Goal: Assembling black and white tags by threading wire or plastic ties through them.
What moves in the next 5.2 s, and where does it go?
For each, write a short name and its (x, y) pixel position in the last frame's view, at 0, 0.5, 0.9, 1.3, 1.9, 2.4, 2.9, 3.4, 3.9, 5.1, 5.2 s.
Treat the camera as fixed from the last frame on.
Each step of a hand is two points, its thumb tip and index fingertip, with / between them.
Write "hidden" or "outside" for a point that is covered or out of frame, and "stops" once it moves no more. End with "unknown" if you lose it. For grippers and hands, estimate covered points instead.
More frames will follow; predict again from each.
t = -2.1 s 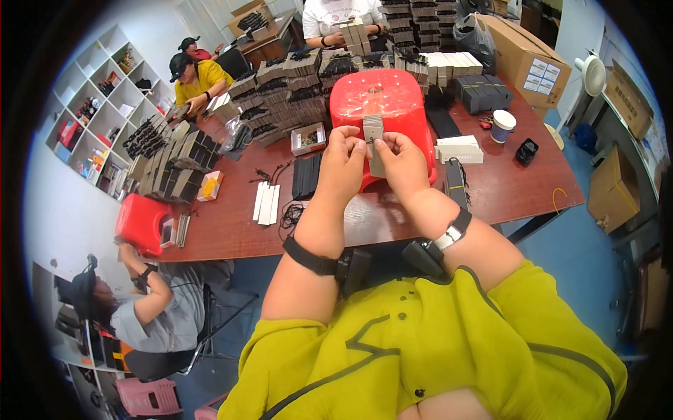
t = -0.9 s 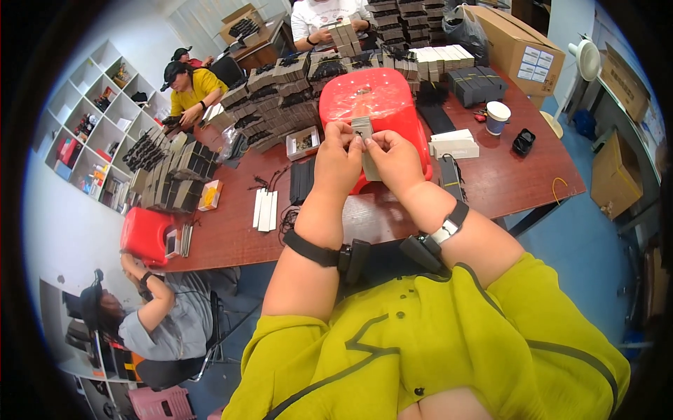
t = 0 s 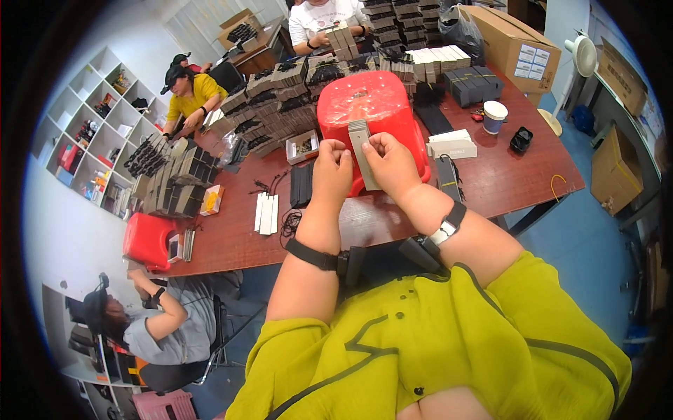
black and white tag with black cord: (365, 162) (368, 159) (368, 162) (366, 164) (378, 158) (373, 175) (372, 175) (363, 232) (360, 209) (354, 234) (354, 229)
left hand: (347, 151)/(341, 146) (355, 148)/(355, 147) (354, 136)/(353, 136) (352, 137)/(353, 138) (368, 144)/(362, 142) (364, 150)/(366, 150) (371, 154)/(370, 153) (354, 212)/(356, 213) (341, 219)/(341, 221) (362, 233)/(342, 194) (371, 238)/(349, 196)
right hand: (364, 146)/(366, 146) (366, 143)/(369, 143) (365, 144)/(367, 144) (365, 143)/(367, 143) (377, 143)/(378, 143) (375, 130)/(367, 132) (385, 131)/(381, 131) (363, 185)/(359, 186) (376, 178)/(371, 174) (351, 201)/(340, 190) (354, 198)/(345, 183)

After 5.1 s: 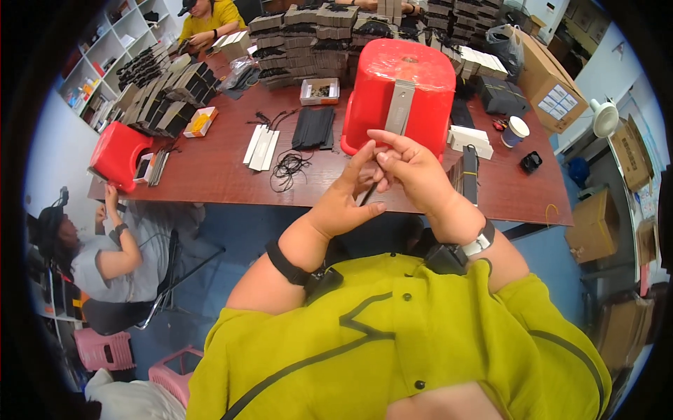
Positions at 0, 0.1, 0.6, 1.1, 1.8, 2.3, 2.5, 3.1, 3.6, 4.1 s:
black and white tag with black cord: (369, 191) (369, 187) (369, 186) (366, 179) (341, 179) stops
left hand: (374, 194)/(369, 145) (380, 202)/(372, 151) (371, 193)/(375, 169) (363, 196)/(357, 172) (318, 154)/(305, 137) (187, 182)/(175, 182) (176, 183)/(162, 182) (181, 188)/(176, 188) (175, 189)/(179, 193) (177, 192)/(173, 193)
right hand: (379, 155)/(366, 141) (383, 153)/(373, 136) (440, 134)/(442, 127) (466, 136)/(465, 126) (519, 347)/(493, 327) (529, 173)/(528, 164) (518, 188)/(518, 183) (504, 182)/(506, 182) stops

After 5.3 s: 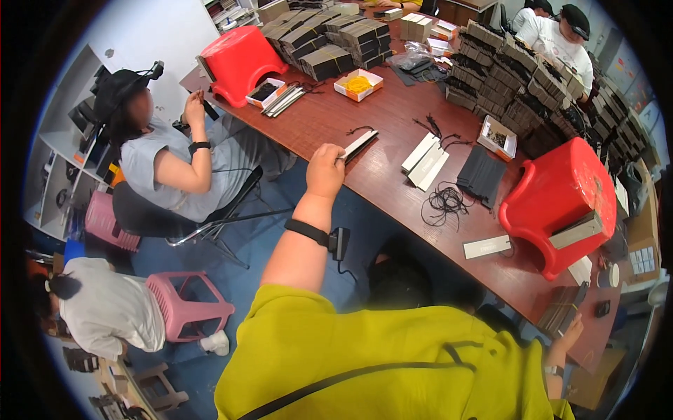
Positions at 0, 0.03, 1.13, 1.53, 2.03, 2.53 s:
black and white tag with black cord: (359, 145) (359, 145) (357, 150) (358, 151) (309, 118) (318, 116)
left hand: (341, 157)/(342, 153) (341, 158)/(342, 154) (342, 164)/(343, 151) (352, 167)/(343, 150) (308, 127)/(296, 122) (340, 144)/(329, 131)

